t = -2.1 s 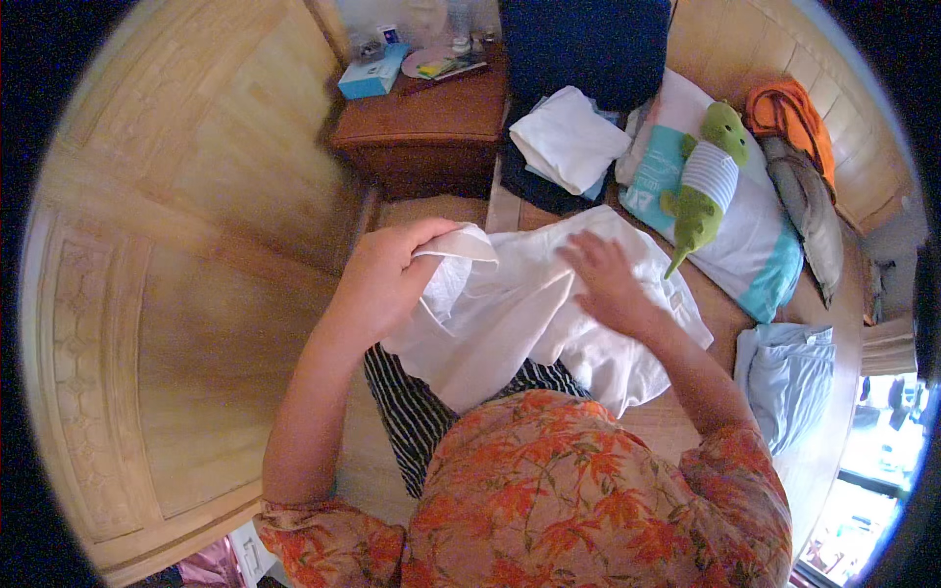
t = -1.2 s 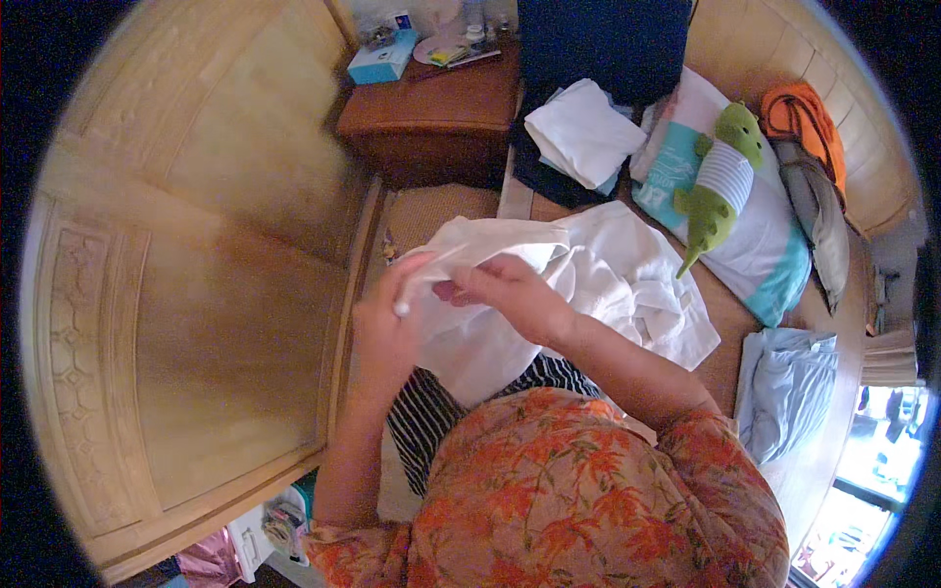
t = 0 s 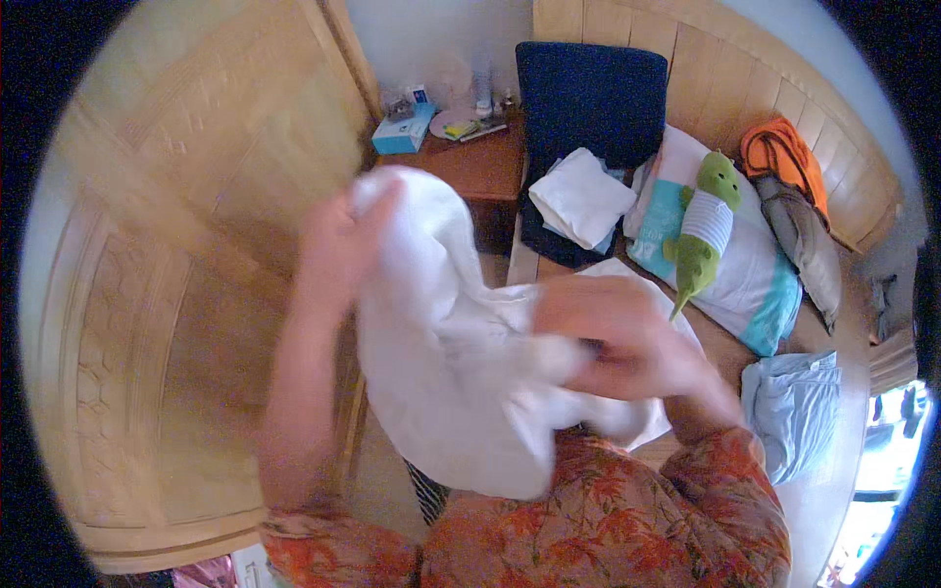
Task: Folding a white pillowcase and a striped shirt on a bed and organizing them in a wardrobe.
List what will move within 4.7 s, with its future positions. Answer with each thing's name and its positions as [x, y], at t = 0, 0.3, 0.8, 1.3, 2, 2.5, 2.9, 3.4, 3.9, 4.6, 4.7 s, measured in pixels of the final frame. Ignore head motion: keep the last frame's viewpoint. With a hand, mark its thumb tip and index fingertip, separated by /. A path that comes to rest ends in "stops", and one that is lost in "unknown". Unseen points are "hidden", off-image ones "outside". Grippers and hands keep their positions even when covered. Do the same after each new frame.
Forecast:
white pillowcase with beige trim: [485, 353] [570, 313] [585, 319] [596, 318] [587, 319] [551, 314] [499, 338] [466, 357] [476, 327] [479, 353] [482, 357]
left hand: [400, 190]/[395, 208] [443, 325]/[445, 312] [454, 335]/[464, 314] [463, 340]/[474, 315] [454, 339]/[455, 310] [313, 309]/[323, 305] [145, 339]/[164, 334] [140, 459]/[164, 441] [171, 364]/[189, 351] [182, 416]/[203, 409] [184, 427]/[205, 418]
right hand: [551, 380]/[534, 335] [478, 374]/[462, 335] [485, 351]/[477, 321] [484, 340]/[478, 317] [468, 333]/[459, 317] [465, 373]/[463, 352] [526, 379]/[515, 365] [472, 393]/[462, 378] [634, 249]/[625, 235] [592, 309]/[592, 296] [582, 314]/[573, 295]

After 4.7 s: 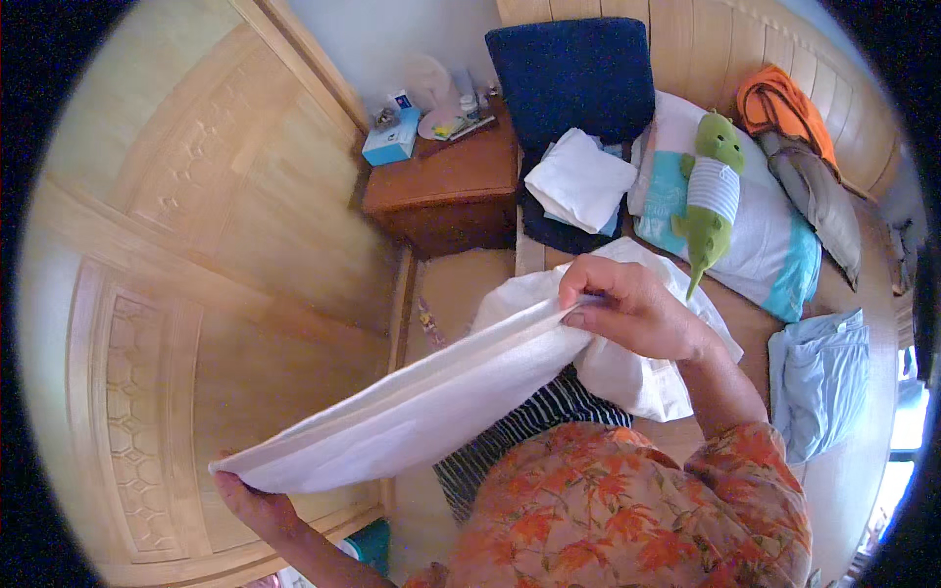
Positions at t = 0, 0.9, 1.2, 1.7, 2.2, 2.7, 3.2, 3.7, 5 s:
white pillowcase with beige trim: [478, 375] [610, 323] [558, 358] [547, 366] [539, 363] [563, 346] [565, 344] [545, 349] [547, 353]
left hand: [214, 467]/[233, 456] [461, 404]/[455, 392] [313, 444]/[305, 428] [271, 431]/[262, 418] [255, 432]/[249, 424] [262, 425]/[259, 411] [261, 421]/[254, 409] [261, 423]/[254, 414] [262, 413]/[261, 405]
right hand: [575, 319]/[563, 302] [527, 383]/[513, 373] [623, 333]/[618, 325] [636, 384]/[630, 369] [681, 309]/[678, 301] [718, 228]/[698, 220] [707, 279]/[694, 272] [664, 344]/[670, 334] [655, 392]/[646, 391]

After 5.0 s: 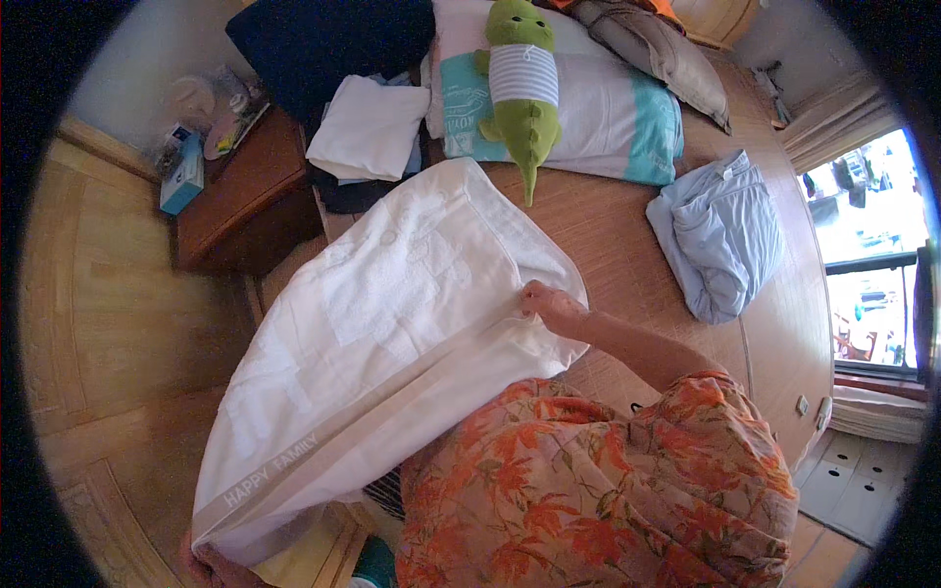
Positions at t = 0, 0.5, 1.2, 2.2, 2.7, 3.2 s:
white pillowcase with beige trim: [390, 338] [388, 341] [320, 289] [332, 306] [185, 267] [175, 224]
left hand: [191, 539]/[188, 529] [196, 544]/[188, 530] [177, 574]/[176, 572] [207, 557]/[213, 552] [140, 578]/[141, 566] unknown
right hand: [537, 313]/[526, 317] [533, 315]/[520, 306] [575, 3]/outside [473, 52]/[462, 41] unknown

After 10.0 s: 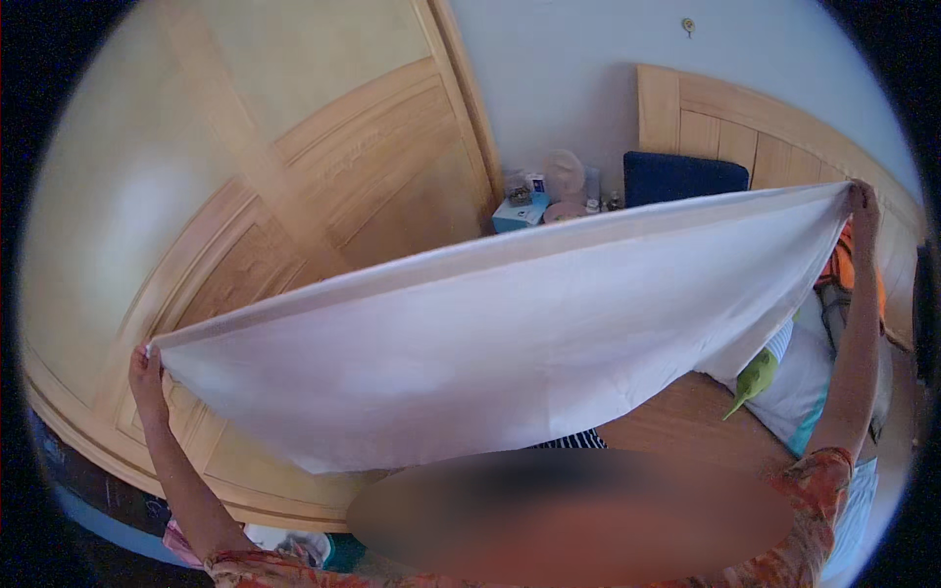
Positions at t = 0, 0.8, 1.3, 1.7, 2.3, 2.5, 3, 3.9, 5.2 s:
white pillowcase with beige trim: [507, 331] [534, 366] [569, 484] [537, 521] [587, 488] [585, 486] [580, 484] [468, 244] [447, 310]
left hand: [153, 347]/[154, 340] [150, 389]/[149, 387] [191, 420]/[188, 414] [287, 327]/[286, 314] [516, 226]/[517, 205] [514, 237]/[511, 216] [531, 266]/[548, 237] [282, 51]/[293, 56] [243, 138]/[262, 135]
right hand: [854, 184]/[851, 177] [848, 180]/[843, 170] [870, 254]/[874, 246] [800, 210]/[799, 200] [569, 225]/[554, 201] [554, 242]/[552, 214] [543, 264]/[518, 177] [690, 390]/[666, 334] [614, 461]/[619, 454]

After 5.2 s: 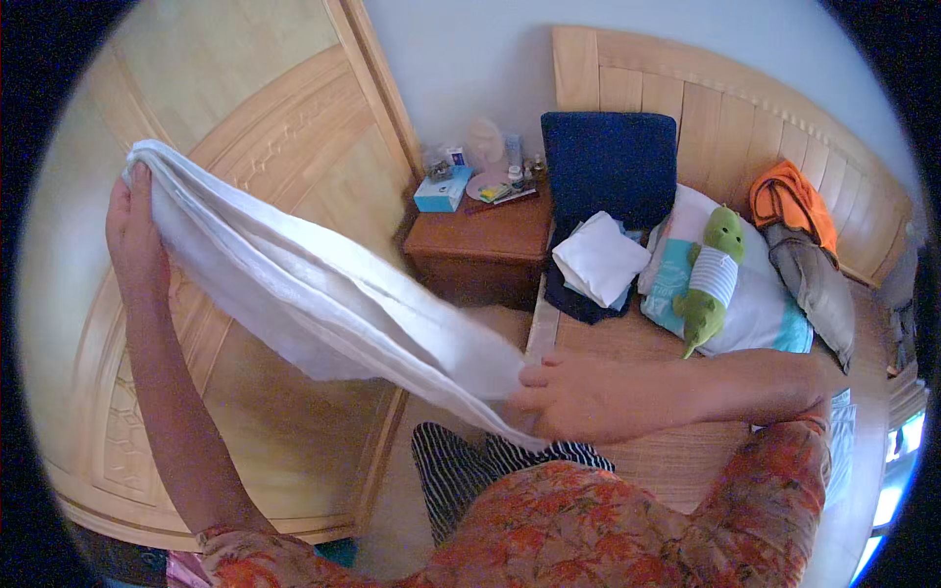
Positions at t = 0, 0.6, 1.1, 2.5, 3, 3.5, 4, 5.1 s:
white pillowcase with beige trim: [346, 301] [355, 300] [470, 240] [567, 409] [667, 343] [587, 415] [567, 419] [599, 409]
left hand: [141, 165]/[160, 158] [127, 207]/[137, 203] [191, 189]/[204, 185] [379, 395]/[371, 382] [376, 253]/[372, 237] [406, 397]/[405, 386] [414, 383]/[405, 373] [454, 421]/[463, 408]
right hand: [558, 430]/[562, 421] [583, 254]/[574, 246] [679, 89]/[685, 93] [739, 447]/[740, 432] [863, 391]/[862, 373] [669, 495]/[648, 504] [609, 480]/[603, 473] [650, 536]/[645, 503]

